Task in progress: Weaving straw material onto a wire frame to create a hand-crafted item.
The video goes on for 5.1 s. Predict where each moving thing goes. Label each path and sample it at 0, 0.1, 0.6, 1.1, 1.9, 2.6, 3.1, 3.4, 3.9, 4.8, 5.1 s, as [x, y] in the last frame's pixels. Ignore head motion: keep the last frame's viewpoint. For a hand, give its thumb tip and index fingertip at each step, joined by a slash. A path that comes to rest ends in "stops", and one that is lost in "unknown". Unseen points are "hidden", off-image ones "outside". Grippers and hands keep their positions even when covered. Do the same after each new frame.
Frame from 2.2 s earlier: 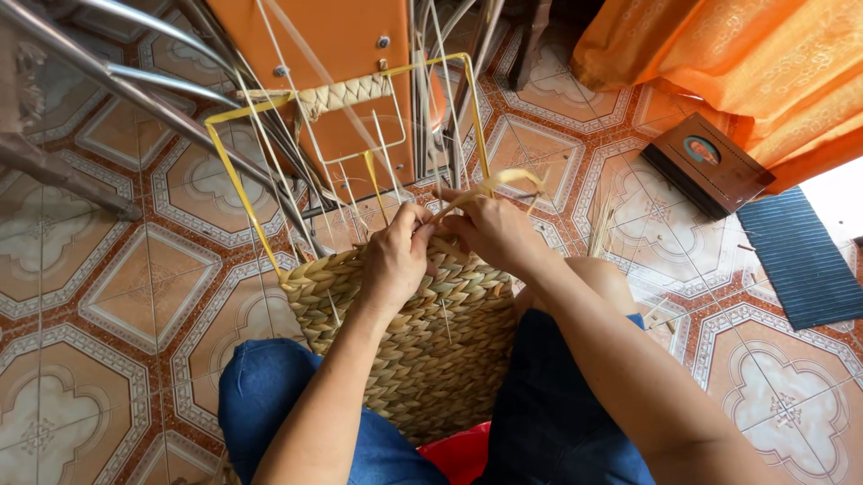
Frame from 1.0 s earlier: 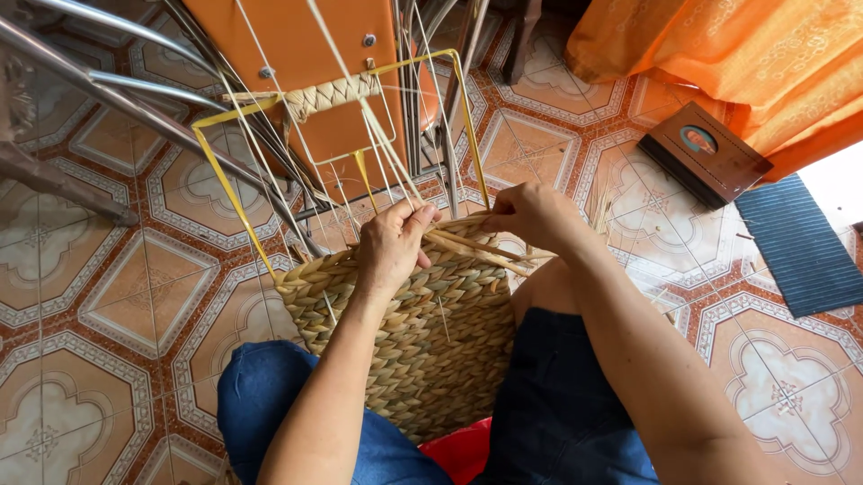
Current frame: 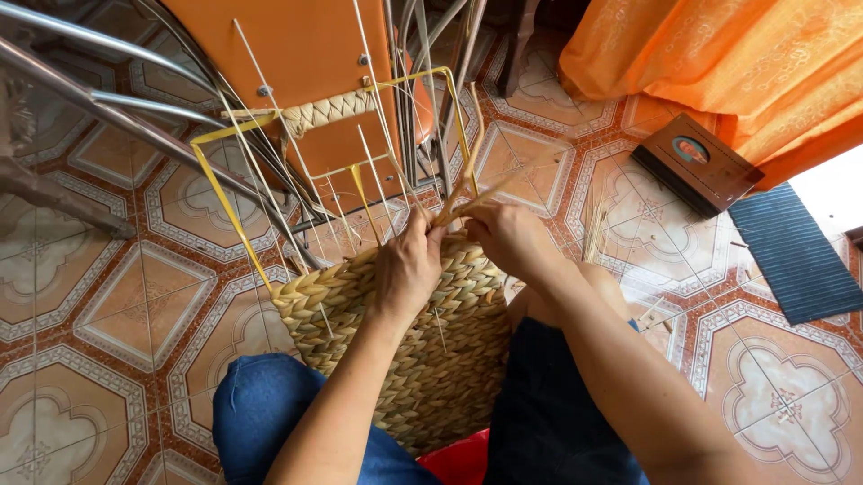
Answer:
tan straw strand: [492, 189] [528, 172] [499, 126] [498, 215] [479, 228] [480, 158] [488, 220] [494, 232] [486, 223] [457, 157] [493, 142]
left hand: [439, 225]/[431, 223] [438, 227]/[432, 221] [448, 220]/[443, 225] [449, 229]/[453, 223] [453, 229]/[437, 194] [447, 215]/[442, 214] [455, 220]/[458, 218] [451, 204]/[451, 207] [468, 220]/[447, 171] [464, 206]/[457, 216] [461, 208]/[461, 208]
right hand: [467, 220]/[464, 212] [457, 217]/[449, 203] [492, 202]/[475, 216] [491, 214]/[492, 192] [489, 242]/[496, 231] [487, 166]/[477, 165] [494, 200]/[484, 188] [487, 216]/[494, 213] [495, 225]/[499, 213] [469, 184]/[461, 165] [496, 191]/[490, 188]

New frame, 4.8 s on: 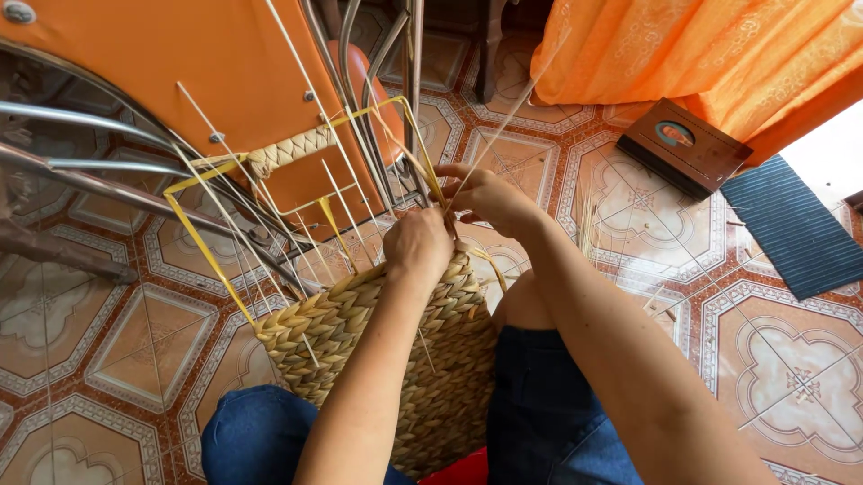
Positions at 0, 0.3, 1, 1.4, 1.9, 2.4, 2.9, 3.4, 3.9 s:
tan straw strand: [429, 175] [464, 154] [408, 207] [418, 209] [424, 213] [412, 222] [377, 205] [433, 193] [388, 213]
olive-brown straw strand: [488, 263] [488, 263] [484, 264] [457, 233] [481, 182] [422, 281] [444, 316] hidden hidden
left hand: [443, 221]/[438, 232] [438, 225]/[440, 224] [448, 218]/[448, 219] [446, 216]/[449, 214] [429, 222]/[430, 215] [423, 257]/[419, 247] [426, 310]/[436, 307] [423, 227]/[415, 214] [438, 236]/[424, 217]
right hand: [444, 200]/[434, 182] [474, 203]/[467, 200] [469, 247]/[467, 238] [467, 228]/[469, 219] [450, 226]/[442, 212] [451, 235]/[446, 213] [433, 226]/[434, 220] [442, 218]/[445, 214] [432, 222]/[429, 213]

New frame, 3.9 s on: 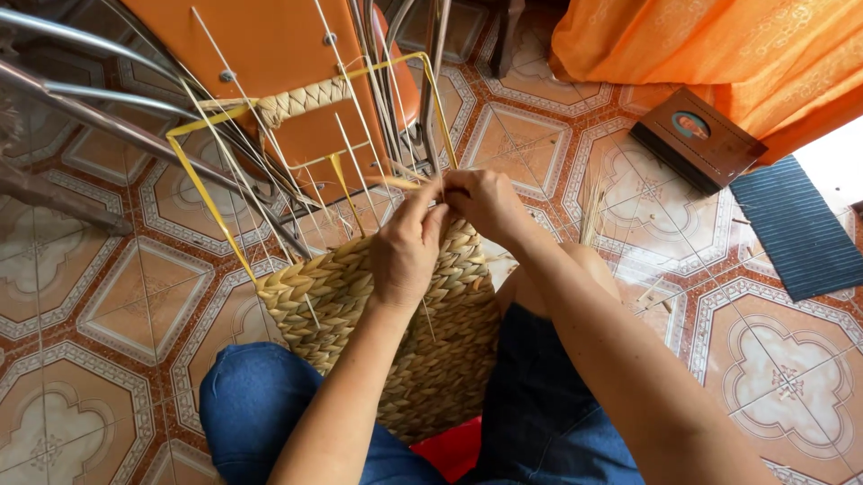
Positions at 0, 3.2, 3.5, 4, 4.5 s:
tan straw strand: [401, 182] [395, 223] [395, 222] [422, 212] [426, 210]
long wide straw strand: hidden outside outside [246, 354] [233, 354]
left hand: [451, 208]/[439, 187] outside outside [382, 246]/[371, 242] [402, 213]/[410, 213]

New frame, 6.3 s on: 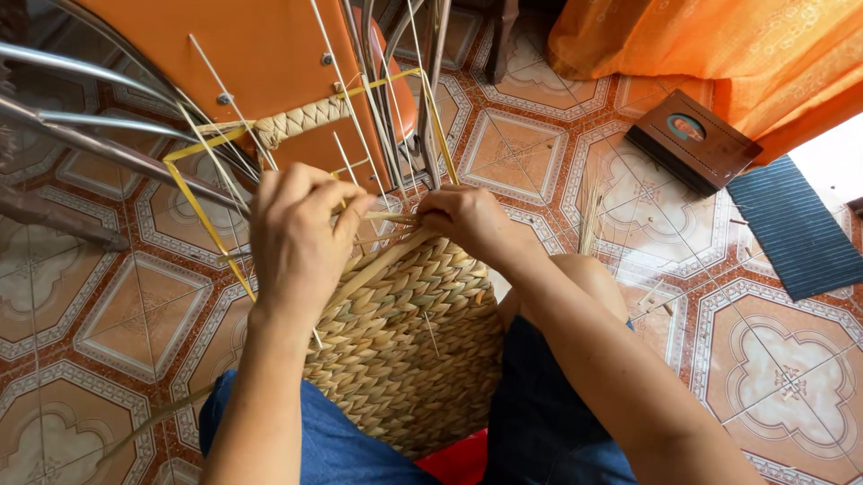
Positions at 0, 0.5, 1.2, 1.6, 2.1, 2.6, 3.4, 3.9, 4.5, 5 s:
olive-brown straw strand: [378, 216] [406, 125] [327, 239] [317, 241] [305, 243] hidden hidden hidden hidden hidden
long wide straw strand: [330, 299] [260, 354] [273, 353] [275, 339] [233, 240] [193, 259] [283, 339] [263, 305] [330, 261] [263, 337]
left hand: [376, 199]/[352, 197] [422, 203]/[422, 204] [411, 255]/[408, 232] [397, 247]/[391, 239] [388, 218]/[405, 213] [366, 187]/[380, 206] [369, 254]/[353, 248] [408, 260]/[389, 240] [331, 254]/[323, 264] [380, 234]/[379, 211]
right hand: [421, 218]/[418, 208] [434, 200]/[436, 196] [427, 208]/[430, 199] [421, 230]/[411, 208] [417, 213]/[421, 204] [418, 210]/[415, 206] [408, 214]/[412, 209] [410, 213]/[414, 196] [400, 246]/[388, 229] [402, 220]/[404, 213]

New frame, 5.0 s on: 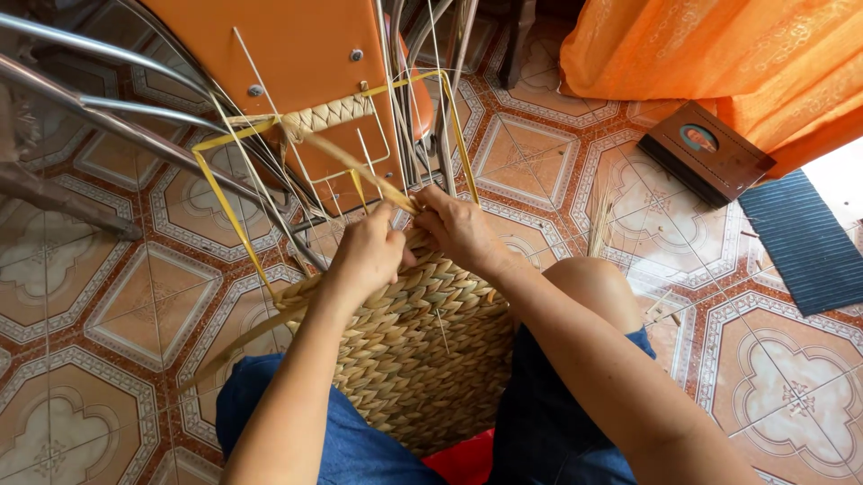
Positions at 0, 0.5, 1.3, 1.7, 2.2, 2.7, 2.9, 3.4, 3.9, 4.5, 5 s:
long wide straw strand: [276, 321] [287, 335] [303, 325] [352, 222] [251, 303] [259, 306] [267, 297] [259, 301] [251, 340] [275, 343] [272, 348]
left hand: [396, 225]/[395, 203] [410, 233]/[412, 228] [394, 259]/[393, 235] [381, 237]/[359, 233] [395, 208]/[391, 204] [361, 250]/[344, 236] [361, 252]/[346, 256] [380, 257]/[367, 245] [379, 239]/[373, 235] [371, 228]/[356, 200] [350, 268]/[338, 259]
right hand: [418, 212]/[420, 205] [412, 221]/[408, 218] [433, 201]/[428, 200] [397, 228]/[402, 219] [413, 212]/[412, 208] [398, 230]/[392, 218] [397, 222]/[403, 217] [391, 253]/[382, 232] [390, 221]/[391, 206] [390, 227]/[391, 225] [384, 234]/[385, 209]

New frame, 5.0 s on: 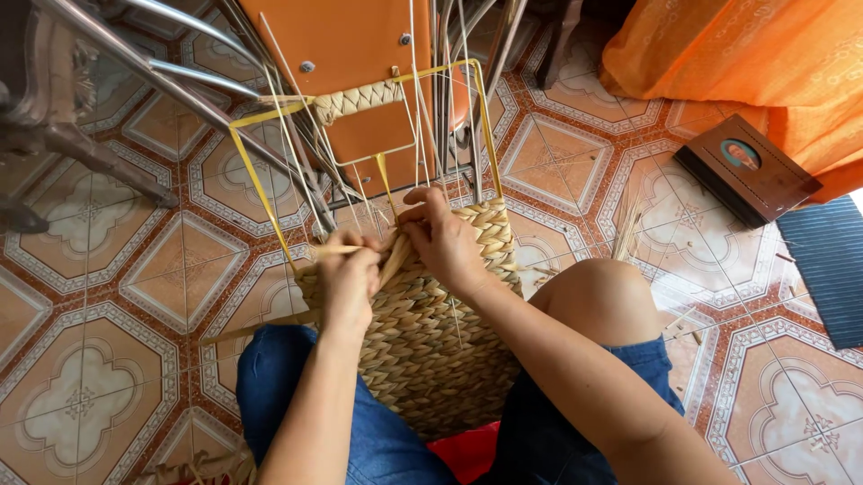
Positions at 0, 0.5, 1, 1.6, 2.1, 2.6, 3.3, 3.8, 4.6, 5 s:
long wide straw strand: [297, 319] [304, 311] [247, 217] [223, 279] [277, 285] [271, 296] [352, 268] [332, 284] [331, 284] [323, 288]
left hand: [374, 252]/[365, 242] [391, 274]/[383, 239] [370, 234]/[362, 232] [373, 234]/[366, 232] [367, 266]/[355, 258] [350, 244]/[358, 231] [347, 249]/[339, 250] [185, 394]/[171, 387] unknown
right hand: [410, 222]/[413, 198] [416, 213]/[413, 192] [391, 237]/[395, 225] [401, 224]/[396, 225] [404, 215]/[403, 211] [379, 240]/[377, 228] [373, 240]/[374, 226] [394, 216]/[379, 193] [396, 226]/[383, 224] [370, 270]/[354, 245]

